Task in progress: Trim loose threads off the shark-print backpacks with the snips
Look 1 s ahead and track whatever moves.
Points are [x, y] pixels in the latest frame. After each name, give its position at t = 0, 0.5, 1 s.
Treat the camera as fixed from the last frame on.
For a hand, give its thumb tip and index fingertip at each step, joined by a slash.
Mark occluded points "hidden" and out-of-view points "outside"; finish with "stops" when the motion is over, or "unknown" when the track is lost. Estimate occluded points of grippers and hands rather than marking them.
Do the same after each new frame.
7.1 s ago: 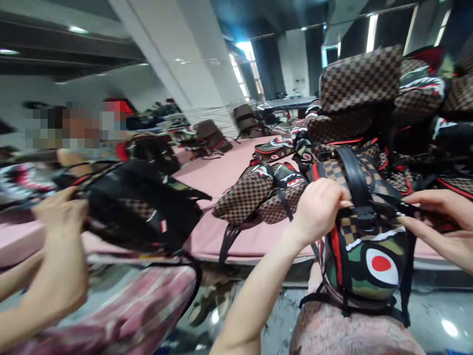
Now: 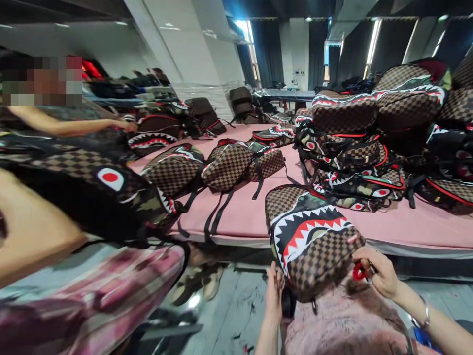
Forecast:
checkered shark-print backpack: [312, 237] [314, 244] [323, 250]
red-handled thread snips: [360, 269] [362, 234] [368, 250]
right hand: [368, 261]/[358, 258] [355, 227]/[352, 228] [362, 248]/[360, 249]

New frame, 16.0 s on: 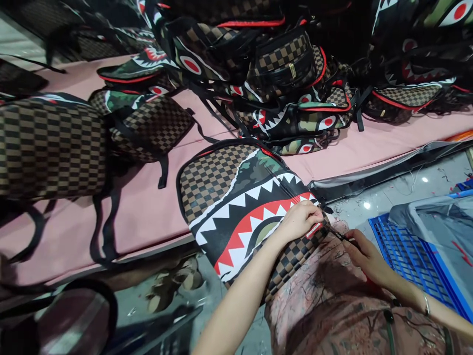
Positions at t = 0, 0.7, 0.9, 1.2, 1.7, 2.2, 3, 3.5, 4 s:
red-handled thread snips: [340, 237] [343, 220] [344, 217] [337, 211] [333, 214] [326, 218] [323, 231] [326, 235] [330, 251]
left hand: [321, 218]/[321, 223] [304, 201]/[307, 196] [306, 218]/[307, 214] [302, 231]/[300, 234] [297, 233]/[301, 237] [294, 237]/[299, 240] stops
right hand: [344, 243]/[342, 242] [346, 221]/[340, 219] [348, 218]/[340, 211] [338, 214]/[331, 212] [336, 214]/[330, 213] [329, 217]/[322, 219] [327, 229]/[320, 229] [329, 236]/[324, 234] [327, 255]/[324, 246]

